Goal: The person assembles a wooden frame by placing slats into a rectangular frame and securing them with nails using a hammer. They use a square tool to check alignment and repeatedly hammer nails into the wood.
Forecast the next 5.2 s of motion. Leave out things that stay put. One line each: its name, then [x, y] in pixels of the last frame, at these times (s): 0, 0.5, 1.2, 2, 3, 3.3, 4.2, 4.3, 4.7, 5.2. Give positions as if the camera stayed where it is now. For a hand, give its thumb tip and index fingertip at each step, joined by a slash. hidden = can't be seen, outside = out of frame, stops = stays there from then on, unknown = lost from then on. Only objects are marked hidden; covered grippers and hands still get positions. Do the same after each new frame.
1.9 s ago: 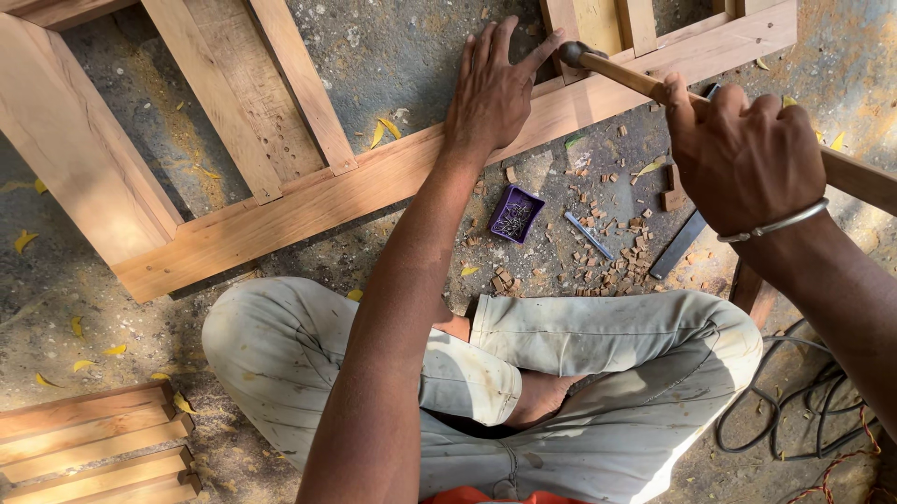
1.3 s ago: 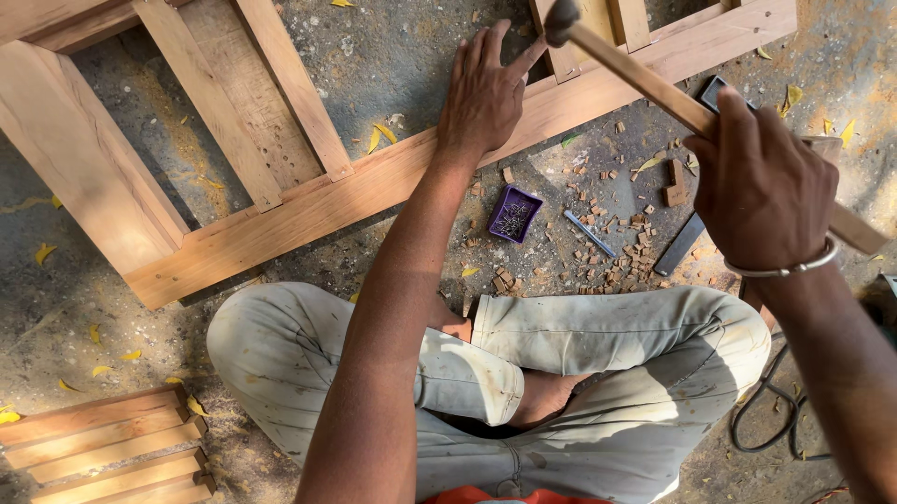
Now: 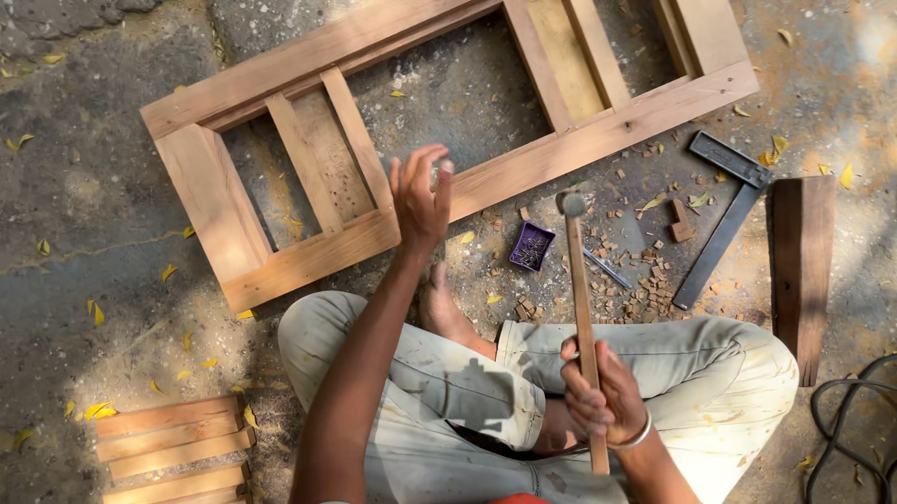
wooden-handled hammer: [583, 315] [583, 323] [631, 235] [611, 253] [623, 420] [622, 423] [646, 203] [641, 196] [639, 183] [636, 193]
left hand: [450, 158]/[451, 147] [544, 186]/[540, 177] [492, 166]/[468, 147] [490, 170]/[466, 153] [630, 363]/[643, 324] [672, 403]/[670, 347] [519, 138]/[495, 139] [516, 143]/[494, 142] [516, 149]/[505, 176] [514, 152]/[504, 175]
right hand: [604, 339]/[569, 351] [581, 341]/[571, 347] [602, 242]/[660, 218] [598, 250]/[641, 230] [656, 465]/[602, 421] [659, 481]/[601, 427] [654, 273]/[665, 281] [656, 266]/[666, 271] [651, 254]/[662, 253] [646, 257]/[658, 253]

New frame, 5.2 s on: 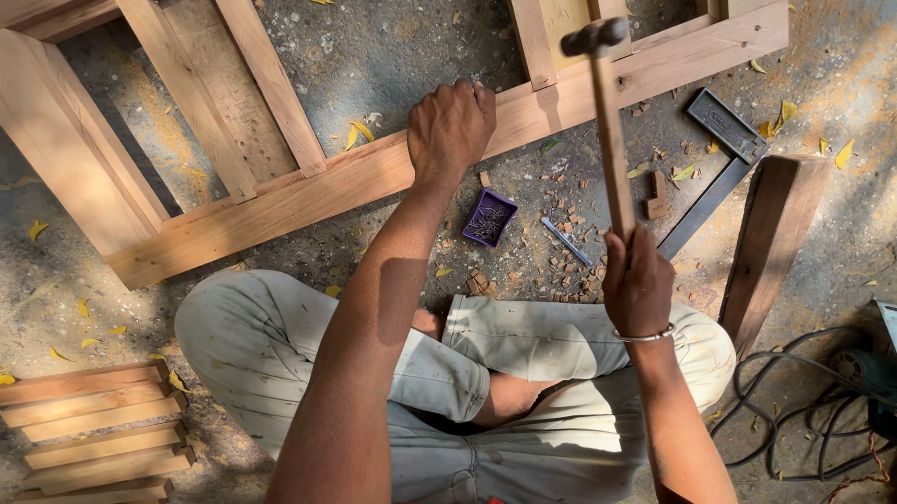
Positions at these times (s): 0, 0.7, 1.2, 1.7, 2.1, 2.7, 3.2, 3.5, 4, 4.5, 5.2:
wooden-handled hammer: [614, 157] [599, 162] [619, 150] [596, 165] [610, 159] [594, 166] [606, 158] [588, 167] [590, 168] [663, 224] [654, 243]
left hand: [478, 85]/[465, 112] [476, 84]/[465, 111] [475, 86]/[466, 114] [476, 87]/[465, 113] [476, 86]/[464, 110] [474, 85]/[465, 112] [476, 85]/[469, 116] [476, 84]/[469, 115] [479, 84]/[471, 114] [490, 110]/[481, 107] [483, 199]/[474, 198]
right hand: [611, 234]/[625, 230] [610, 235]/[627, 238] [615, 235]/[630, 236] [609, 234]/[626, 238] [609, 232]/[625, 230] [601, 232]/[617, 227] [600, 233]/[613, 231] [588, 236]/[601, 236] [585, 231]/[599, 234] [626, 286]/[625, 298] [616, 301]/[615, 305]

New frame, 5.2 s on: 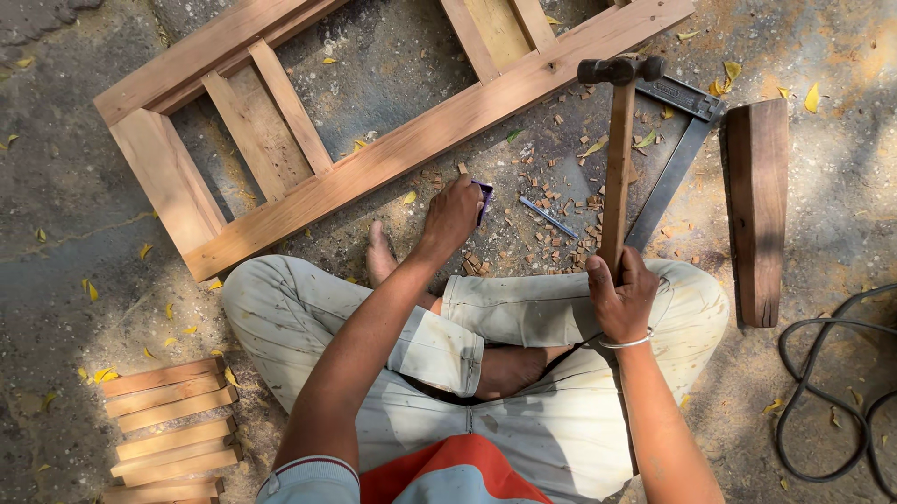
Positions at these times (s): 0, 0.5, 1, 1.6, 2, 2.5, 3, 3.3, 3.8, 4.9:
wooden-handled hammer: [617, 196] [618, 193] [619, 197] [614, 200] [618, 205] [619, 204] [614, 132] [626, 121] [614, 129] [628, 109]
small metal nail: hidden [466, 178] [490, 159] [529, 95] [556, 53] [557, 57] [560, 57] [561, 60] [559, 57] [553, 53]
left hand: [480, 203]/[472, 203] [471, 179]/[470, 171] [488, 159]/[490, 151] [556, 43]/[560, 30] [559, 49]/[569, 24] [560, 53]/[569, 14] [562, 58]/[567, 10] [566, 60]/[566, 1] [568, 55]/outside [564, 89]/[543, 32]
right hand: [591, 255]/[599, 266] [593, 257]/[595, 268] [595, 255]/[594, 264] [597, 259]/[592, 267] [602, 263]/[596, 265] [600, 264]/[597, 267] [614, 195]/[629, 209] [624, 187]/[636, 200] [619, 192]/[635, 207] [638, 174]/[657, 188]

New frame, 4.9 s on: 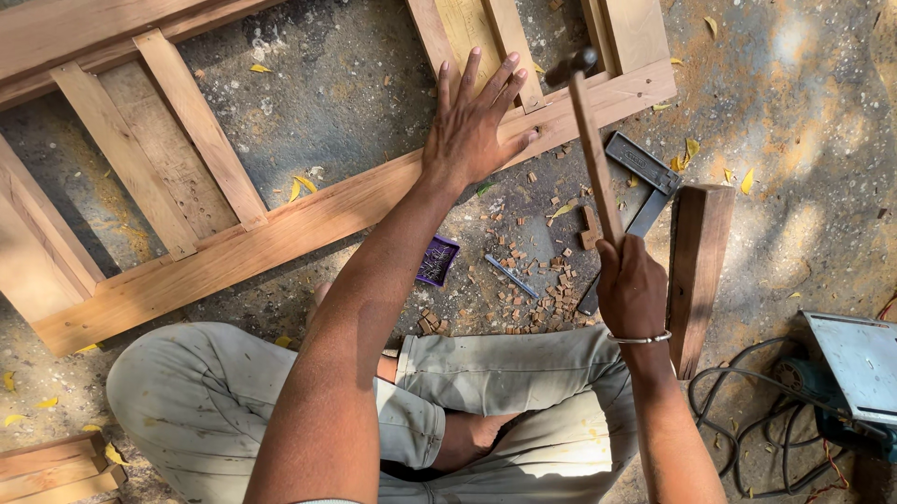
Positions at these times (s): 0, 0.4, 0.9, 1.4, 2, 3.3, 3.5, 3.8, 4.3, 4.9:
wooden-handled hammer: [598, 175] [610, 172] [612, 174] [593, 176] [617, 178] [596, 172] [599, 185] [614, 193] [581, 179] [576, 280]
left hand: [536, 141]/[519, 71] [536, 140]/[521, 71] [536, 141]/[519, 73] [536, 141]/[520, 73] [536, 142]/[520, 73] [532, 141]/[516, 73] [533, 141]/[516, 74] [532, 142]/[515, 74] [533, 141]/[519, 72] [467, 172]/[436, 99]
right hand: [602, 243]/[617, 258] [609, 245]/[620, 256] [612, 242]/[626, 246] [606, 238]/[624, 248] [612, 237]/[627, 239] [600, 234]/[616, 239] [597, 234]/[614, 236] [594, 233]/[611, 240] [583, 229]/[601, 238] [540, 325]/[537, 344]

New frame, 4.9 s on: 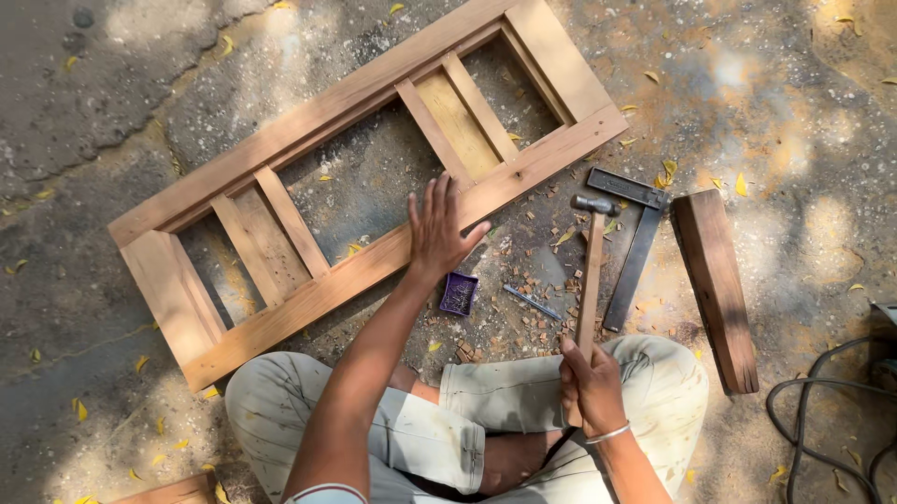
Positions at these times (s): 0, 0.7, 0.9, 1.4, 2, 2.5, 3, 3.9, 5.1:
wooden-handled hammer: [590, 297] [568, 282] [551, 273] [546, 277] [549, 286] [543, 274] [545, 273] [442, 269] [378, 233]
wooden frame with slats: [367, 179] [346, 166] [303, 144] [303, 224] [329, 222] [372, 192] [368, 193] [340, 212] [326, 208]
left hand: [483, 228]/[448, 178] [366, 217]/[345, 193] [313, 163]/[286, 140] [258, 164]/[238, 133] [378, 124]/[348, 53] [415, 105]/[366, 26] [407, 111]/[365, 15] [400, 91]/[377, 85] [398, 98]/[391, 76]
right hand: [566, 343]/[569, 364] [556, 334]/[561, 352] [541, 329]/[550, 344] [536, 334]/[546, 345] [537, 338]/[545, 350] [527, 315]/[541, 334] [528, 313]/[534, 327] [426, 258]/[418, 265] [360, 234]/[351, 235]

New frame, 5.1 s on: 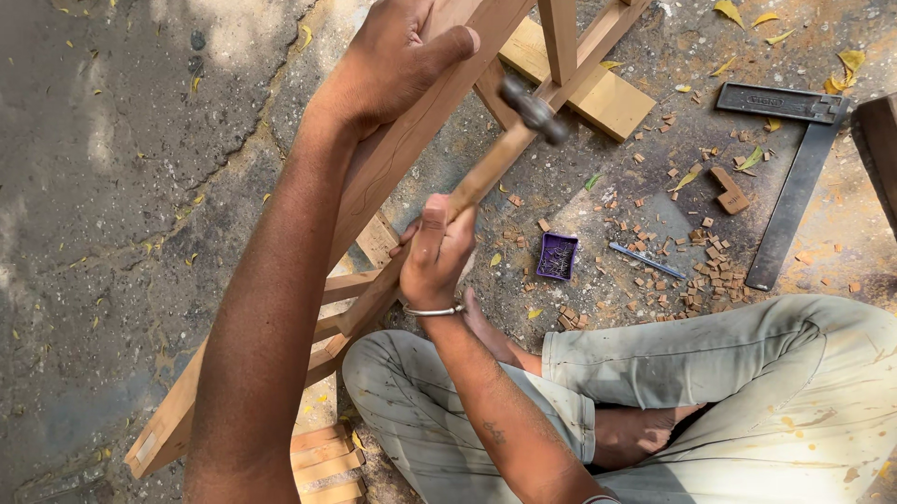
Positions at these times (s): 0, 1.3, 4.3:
wooden-handled hammer: [460, 200] [457, 201] [489, 204]
right hand: [439, 203]/[432, 205] [442, 193]/[438, 198] [484, 189]/[476, 208]

